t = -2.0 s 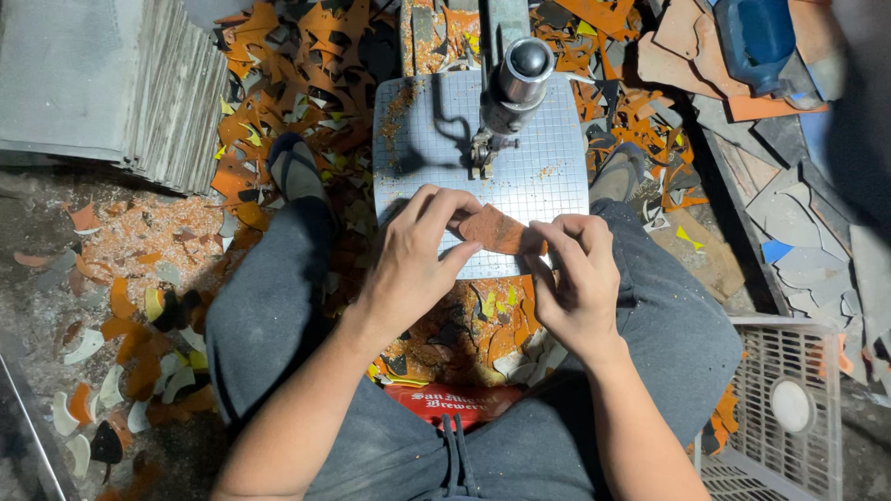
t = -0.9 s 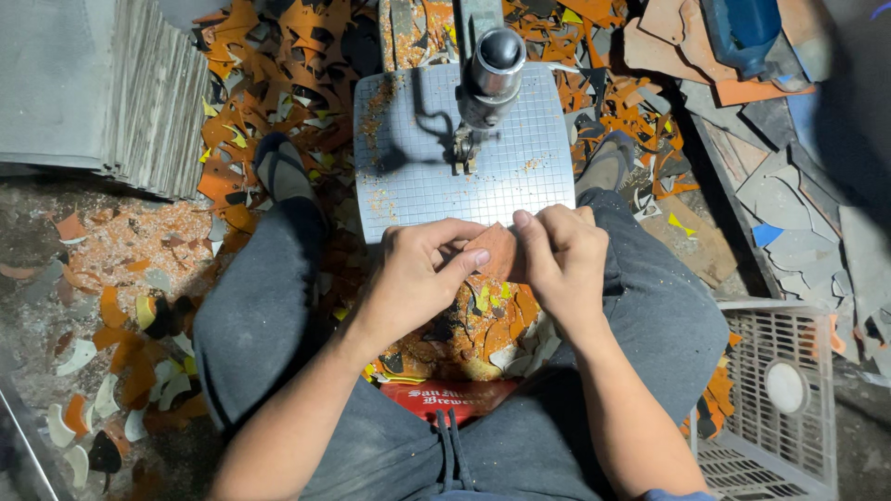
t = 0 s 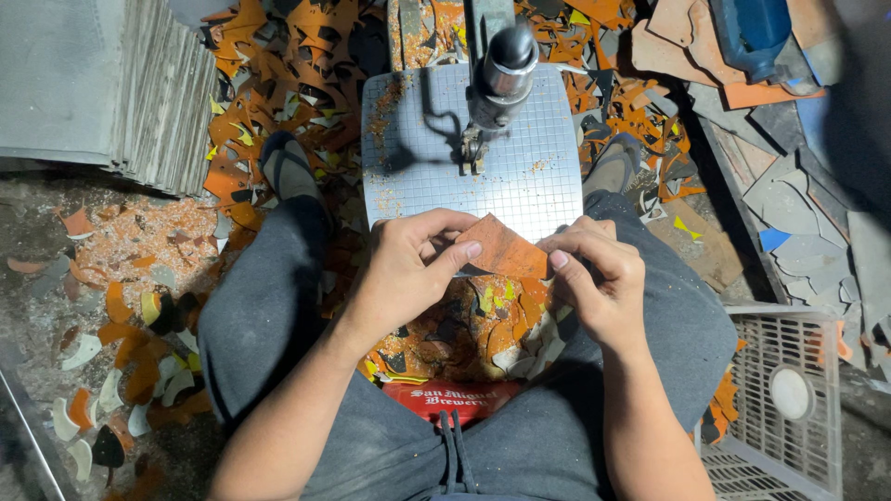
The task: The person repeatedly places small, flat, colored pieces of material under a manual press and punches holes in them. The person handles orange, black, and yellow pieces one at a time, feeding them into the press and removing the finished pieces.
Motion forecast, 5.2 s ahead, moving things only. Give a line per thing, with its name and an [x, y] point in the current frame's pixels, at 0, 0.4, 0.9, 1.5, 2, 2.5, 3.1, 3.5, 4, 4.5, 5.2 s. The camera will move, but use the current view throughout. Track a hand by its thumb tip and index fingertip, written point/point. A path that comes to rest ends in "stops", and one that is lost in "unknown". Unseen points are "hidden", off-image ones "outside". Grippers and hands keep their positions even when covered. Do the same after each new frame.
orange-brown flat piece: [501, 250] [643, 236] hidden hidden hidden hidden hidden hidden hidden hidden hidden
black curved flat piece: hidden hidden hidden hidden hidden [489, 232] [489, 240] [487, 243] [500, 248] [485, 223] [483, 202]
left hand: [474, 245]/[477, 224] [479, 366]/[488, 326] [466, 343]/[474, 326] [456, 319]/[456, 305] [491, 373]/[489, 362] [469, 232]/[458, 195] [463, 228]/[466, 213] [460, 219]/[465, 206] [497, 263]/[501, 239] [464, 239]/[451, 196] [478, 231]/[451, 183]
right hand: [552, 253]/[543, 249] [671, 233]/[664, 239] [590, 266]/[594, 253] [590, 247]/[602, 234] [618, 226]/[614, 210] [525, 234]/[530, 214] [526, 242]/[528, 231] [523, 255]/[529, 233] [506, 283]/[528, 232] [491, 259]/[515, 211] [491, 237]/[508, 193]

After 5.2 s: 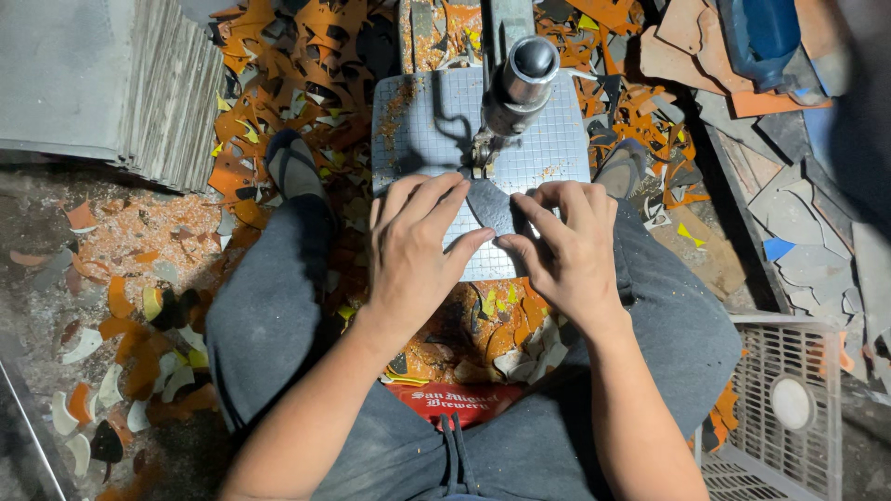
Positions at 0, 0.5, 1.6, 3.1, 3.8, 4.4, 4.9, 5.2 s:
black curved flat piece: [493, 207] [491, 206] [490, 206] [484, 202] [480, 196] [476, 191] stops
left hand: [487, 236]/[461, 187] [488, 236]/[462, 188] [488, 235]/[465, 183] [473, 217]/[463, 168] [463, 206]/[462, 160] [460, 198]/[462, 155] [459, 189]/[453, 155] [479, 211]/[456, 172]
right hand: [500, 242]/[518, 198] [497, 242]/[519, 199] [493, 240]/[522, 207] [474, 230]/[521, 212] [465, 220]/[510, 207] [460, 211]/[502, 197] [457, 212]/[505, 191] [519, 214]/[520, 167]

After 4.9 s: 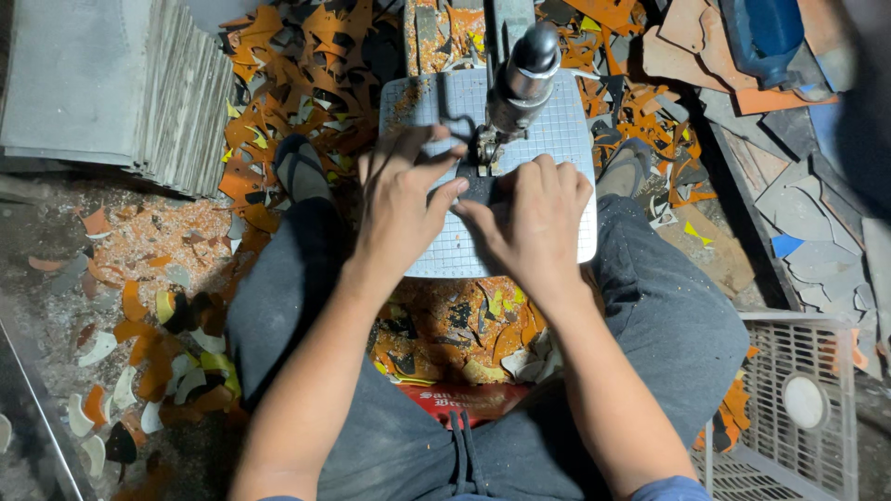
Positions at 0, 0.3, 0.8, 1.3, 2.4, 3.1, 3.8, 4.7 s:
black curved flat piece: [479, 186] [480, 183] [477, 178] [474, 173] [469, 160] [468, 151] [467, 137] [469, 232]
left hand: [466, 186]/[460, 153] [486, 208]/[462, 170] [481, 200]/[464, 165] [479, 197]/[462, 163] [476, 181]/[458, 151] [475, 174]/[458, 142] [471, 144]/[464, 127] [459, 276]/[447, 262]
right hand: [464, 209]/[511, 188] [525, 210]/[526, 163] [515, 187]/[512, 151] [515, 181]/[511, 150] [514, 175]/[514, 145] [518, 171]/[516, 143] [520, 168]/[522, 131] [546, 241]/[552, 205]

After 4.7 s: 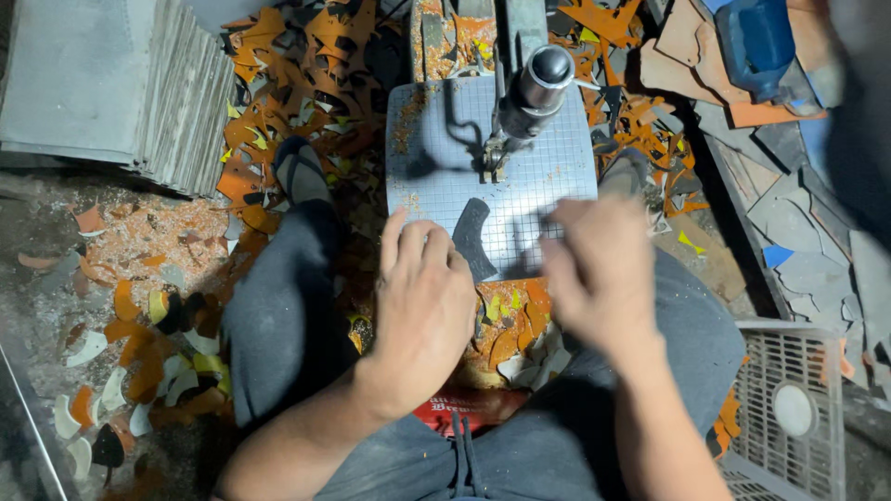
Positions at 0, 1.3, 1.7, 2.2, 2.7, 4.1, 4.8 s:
orange curved flat piece: hidden hidden hidden hidden [508, 253] [500, 223] [496, 207]
left hand: [463, 282]/[451, 267] [471, 322]/[464, 311] [493, 323]/[478, 318] [473, 333]/[468, 323] [491, 256]/[486, 259] [479, 245]/[475, 214] [484, 233]/[475, 195]
right hand: [549, 247]/[556, 213] [533, 247]/[539, 216] [532, 245]/[535, 214] [534, 247]/[538, 216] [562, 270]/[559, 247] [526, 256]/[539, 225] [505, 242]/[532, 228]

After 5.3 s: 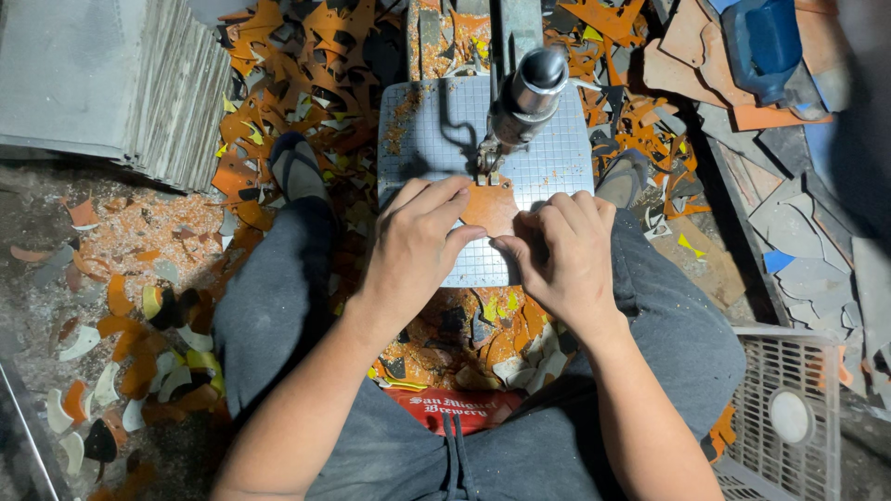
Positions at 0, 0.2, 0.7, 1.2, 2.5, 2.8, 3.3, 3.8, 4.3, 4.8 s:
orange curved flat piece: [489, 207] [489, 206] [486, 202] [482, 196] [481, 181] [479, 176] [475, 175] [477, 177] [476, 171] [475, 164]
left hand: [477, 232]/[466, 196] [476, 231]/[467, 196] [472, 223]/[467, 188] [468, 214]/[467, 174] [462, 196]/[461, 156] [462, 190]/[466, 151] [457, 192]/[446, 137] [499, 219]/[457, 171] [492, 215]/[460, 166] [486, 212]/[461, 166]
right hand: [494, 243]/[526, 230] [493, 243]/[524, 230] [489, 237]/[518, 227] [484, 229]/[509, 223] [472, 213]/[501, 209] [469, 208]/[501, 204] [483, 220]/[510, 204] [517, 215]/[508, 167] stops

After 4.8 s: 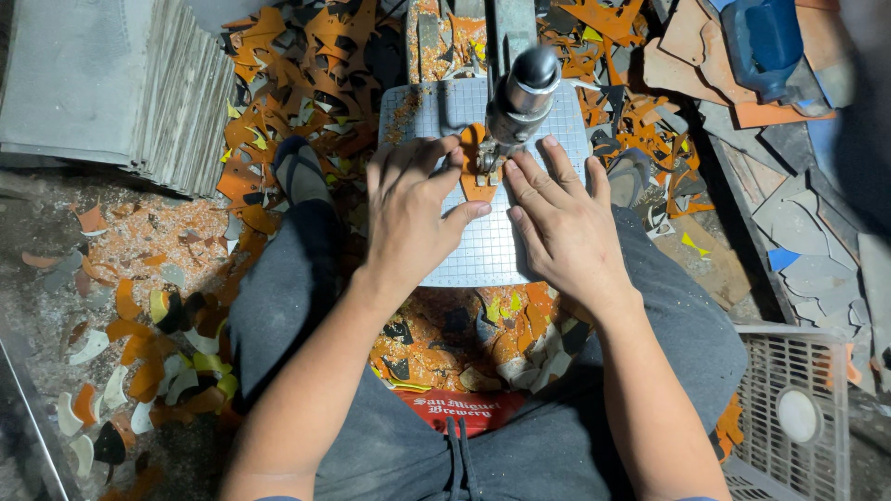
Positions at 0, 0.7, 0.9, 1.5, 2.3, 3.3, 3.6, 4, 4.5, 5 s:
orange curved flat piece: [475, 164] [474, 158] [473, 154] [473, 149] [473, 129] [447, 204] [454, 216] [653, 269] hidden hidden
left hand: [486, 212]/[461, 167] [482, 200]/[462, 149] [481, 200]/[464, 164] [477, 194]/[465, 162] [473, 145]/[454, 151] [443, 230]/[445, 196] [439, 251]/[445, 220] [456, 308]/[463, 279] [467, 350]/[471, 338] [473, 336]/[468, 309]
right hand: [516, 210]/[511, 164] [518, 210]/[513, 162] [518, 209]/[513, 163] [519, 208]/[515, 161] [516, 201]/[519, 159] [554, 191]/[568, 176] [513, 234]/[540, 192] [659, 314]/[693, 310] [595, 257]/[613, 224] [553, 236]/[557, 208]

